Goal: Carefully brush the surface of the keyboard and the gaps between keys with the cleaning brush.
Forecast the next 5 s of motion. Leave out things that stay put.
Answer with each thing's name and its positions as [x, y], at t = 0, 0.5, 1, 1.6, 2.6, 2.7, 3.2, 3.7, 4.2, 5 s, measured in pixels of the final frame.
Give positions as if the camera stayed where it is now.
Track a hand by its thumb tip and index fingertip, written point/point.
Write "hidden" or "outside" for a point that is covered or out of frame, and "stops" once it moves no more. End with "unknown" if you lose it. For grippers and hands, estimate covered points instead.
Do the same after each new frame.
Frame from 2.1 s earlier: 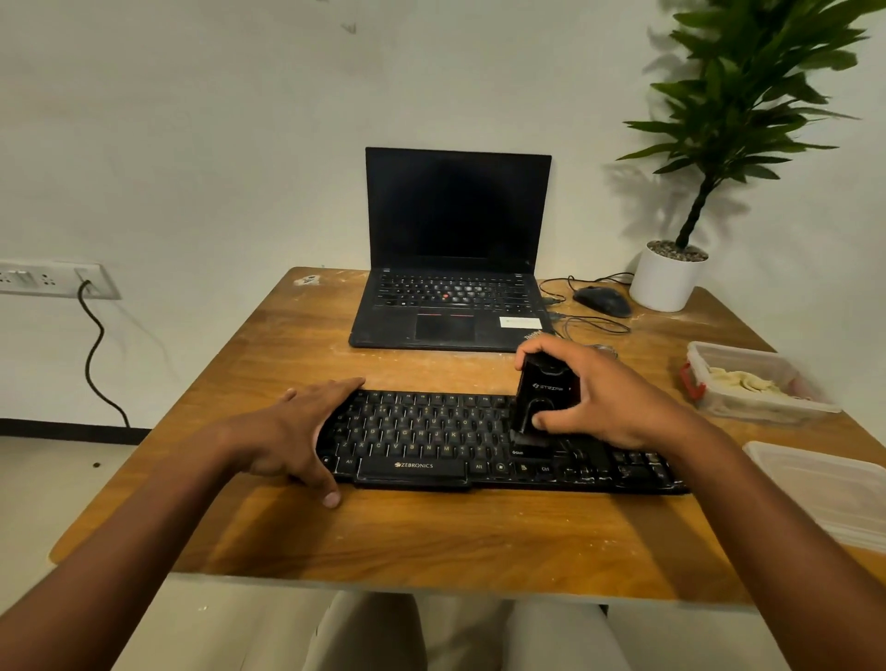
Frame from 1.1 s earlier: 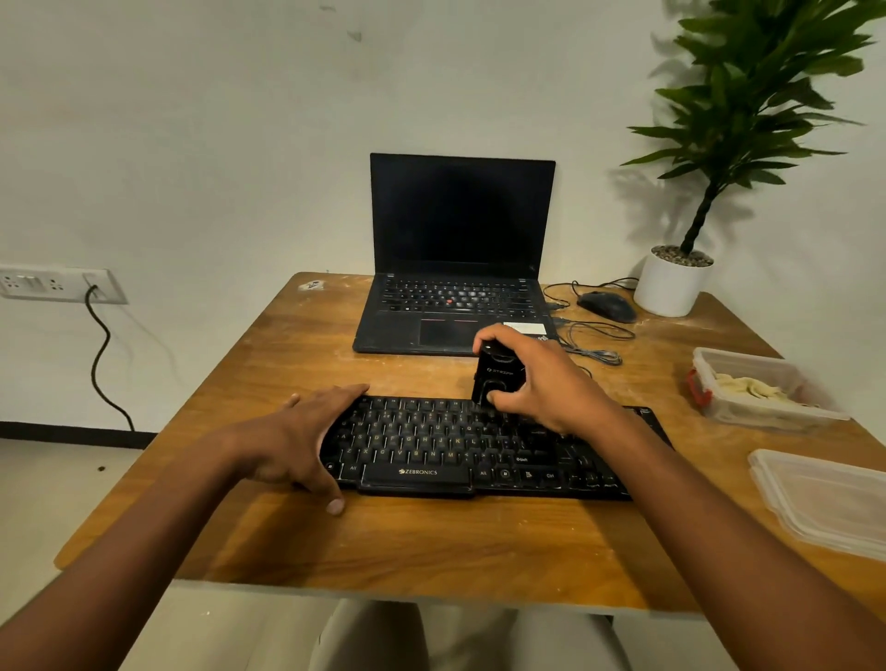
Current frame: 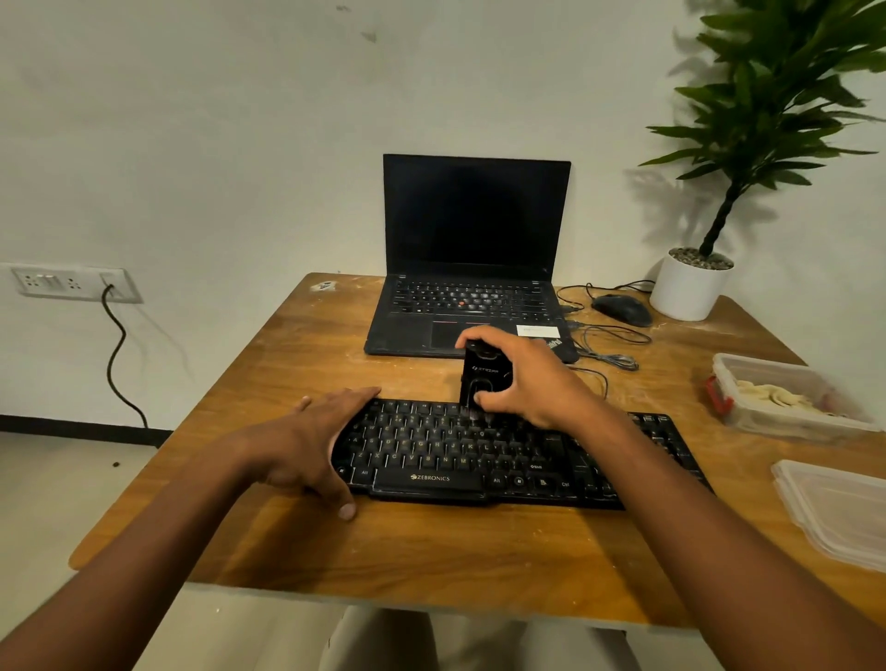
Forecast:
black cleaning brush: [485, 374] [506, 378] [509, 375] [543, 378] [570, 362] [560, 374] [582, 364] [596, 367] [607, 365] [585, 374]
right hand: [479, 399]/[457, 345] [497, 406]/[474, 351] [503, 402]/[480, 348] [535, 405]/[519, 348] [555, 388]/[547, 327] [549, 398]/[539, 339] [570, 391]/[558, 337] [585, 393]/[570, 338] [593, 390]/[582, 336] [577, 396]/[558, 347]

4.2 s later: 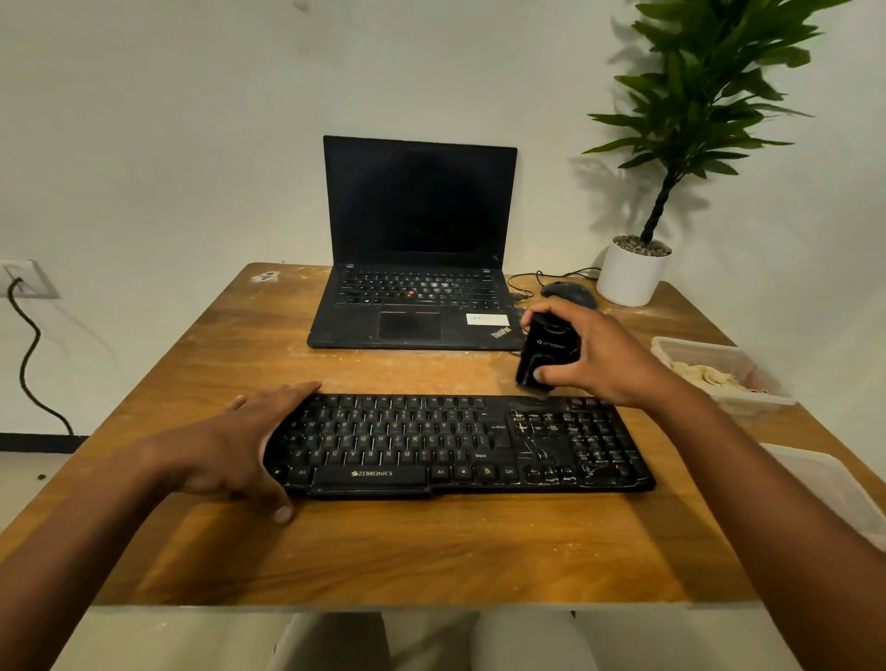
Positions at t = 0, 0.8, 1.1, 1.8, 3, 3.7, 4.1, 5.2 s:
black cleaning brush: [548, 351] [528, 361] [529, 366] [558, 359] [563, 362] [536, 368] [570, 356] [540, 376]
left hand: [287, 527]/[319, 375] [292, 521]/[320, 374] [293, 524]/[322, 374] [291, 520]/[319, 373] [309, 515]/[333, 372] [501, 500]/[495, 381] [495, 500]/[495, 377] [493, 503]/[492, 382]
right hand: [536, 377]/[524, 323] [521, 383]/[502, 335] [522, 388]/[505, 336] [537, 377]/[563, 333] [541, 371]/[572, 337] [515, 376]/[545, 340] [548, 365]/[580, 324] [518, 389]/[546, 353]

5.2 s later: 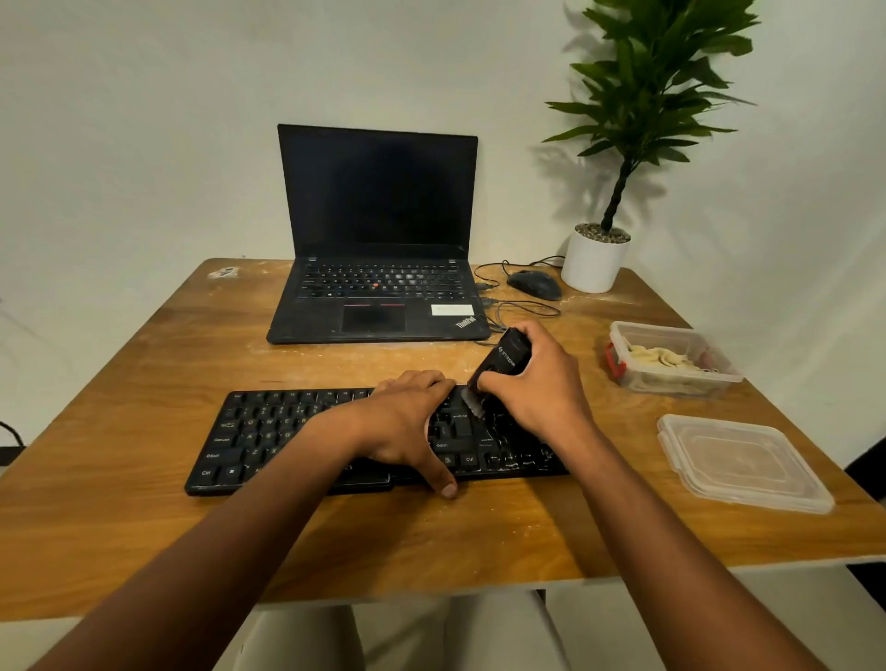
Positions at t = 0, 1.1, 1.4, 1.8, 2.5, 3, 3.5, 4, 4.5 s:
black cleaning brush: [500, 364] [527, 357] [503, 370] [508, 366] [529, 359] [499, 391] [496, 387] [496, 380] [500, 372]
right hand: [478, 377]/[505, 340] [505, 376]/[535, 326] [479, 381]/[508, 344] [484, 375]/[516, 341] [508, 375]/[536, 325] [493, 420]/[475, 368] [489, 417]/[472, 366] [488, 410]/[473, 361] [492, 400]/[477, 352]

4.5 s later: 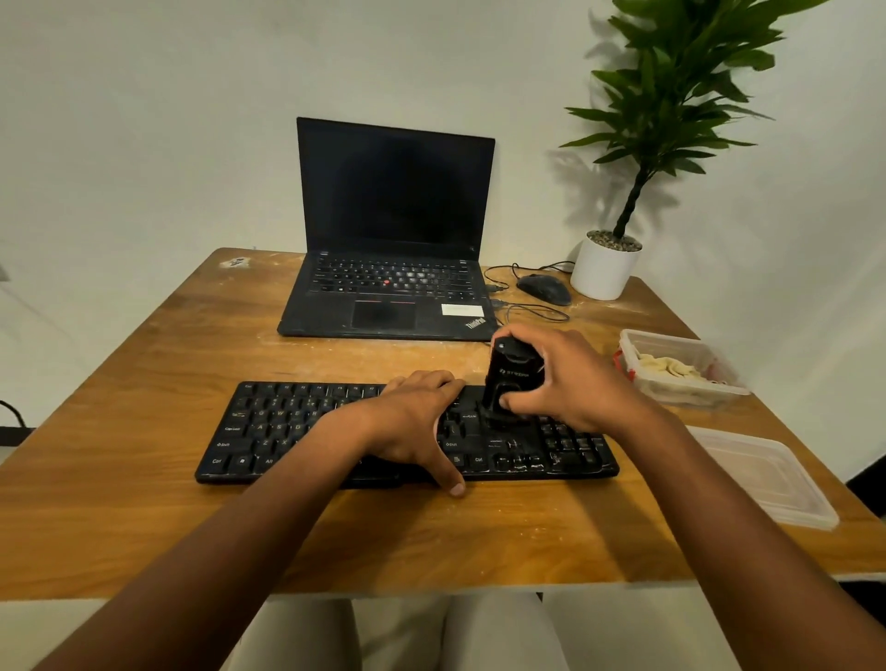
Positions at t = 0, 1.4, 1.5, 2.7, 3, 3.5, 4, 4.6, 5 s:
black cleaning brush: [514, 374] [549, 359] [534, 352] [526, 394] [513, 391] [512, 394] [511, 398] [551, 401] [535, 404]
right hand: [504, 402]/[492, 353] [540, 391]/[531, 347] [522, 378]/[516, 334] [516, 416]/[504, 370] [500, 420]/[493, 369] [499, 420]/[487, 371] [501, 428]/[489, 382] [523, 414]/[550, 369] [514, 417]/[539, 370]

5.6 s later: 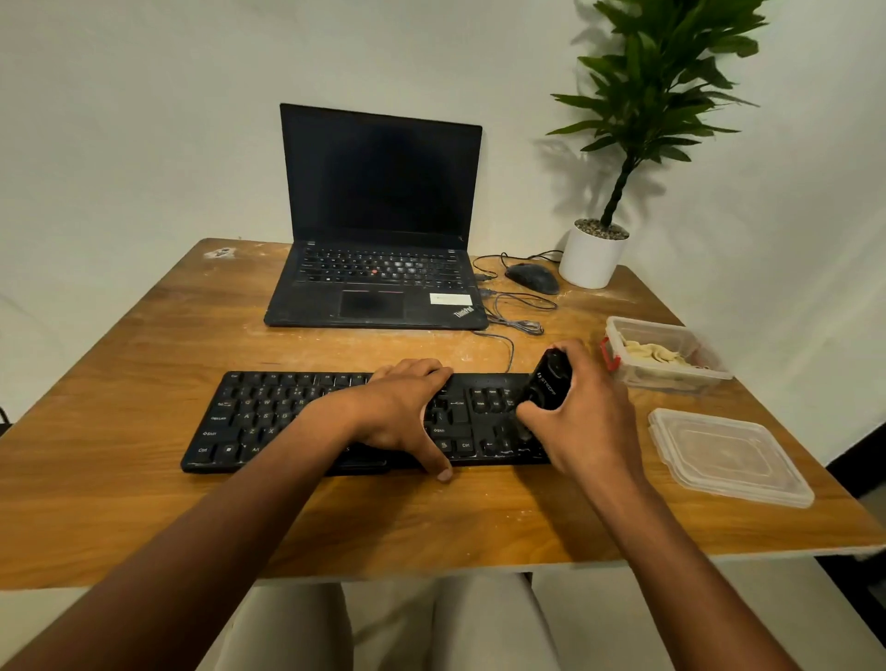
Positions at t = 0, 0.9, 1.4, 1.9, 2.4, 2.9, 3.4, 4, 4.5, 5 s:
black cleaning brush: [544, 386] [553, 395] [562, 393] [548, 381] [523, 407] [518, 374] [513, 397] [519, 431] [532, 437] [553, 436]
right hand: [519, 401]/[542, 351] [527, 418]/[545, 365] [539, 411]/[559, 357] [527, 399]/[543, 346] [507, 437]/[497, 382] [504, 403]/[496, 352] [498, 428]/[488, 378] [506, 459]/[493, 408] [519, 462]/[511, 416] [538, 463]/[529, 416]

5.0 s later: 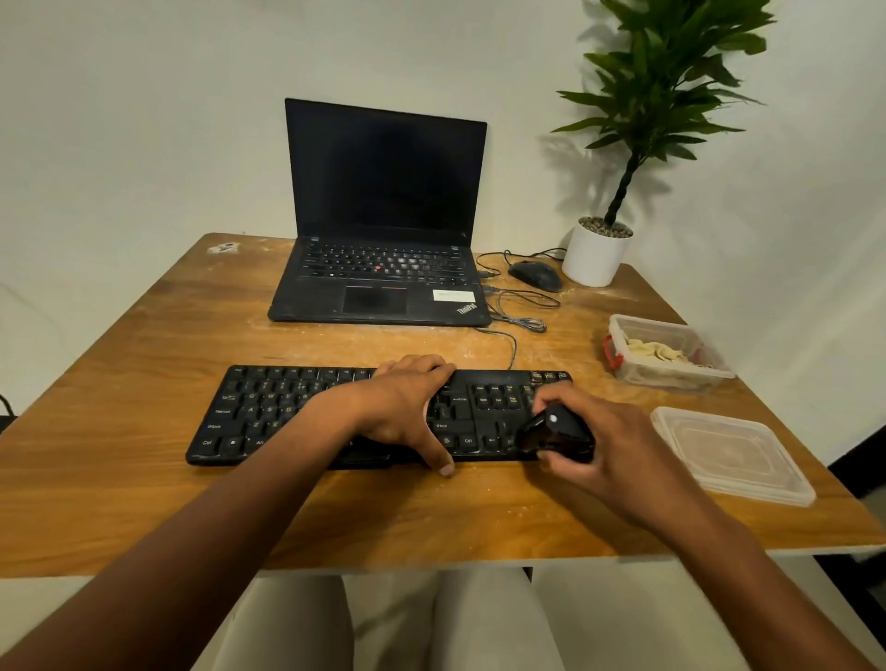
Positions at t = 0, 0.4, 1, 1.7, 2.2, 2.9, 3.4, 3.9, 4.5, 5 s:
black cleaning brush: [555, 432] [620, 371] [577, 340] [552, 337] [551, 336] [586, 345] [581, 340] [587, 355] [574, 343] [569, 335]
left hand: [451, 467]/[456, 357] [451, 469]/[459, 356] [507, 470]/[507, 367] stops
right hand: [541, 459]/[532, 412] [593, 394]/[613, 343] [557, 360]/[572, 313] [539, 362]/[538, 310] [541, 363]/[535, 317] [576, 373]/[568, 328] [570, 367]/[565, 320] [580, 384]/[568, 342] [563, 371]/[558, 325] [553, 361]/[559, 314]

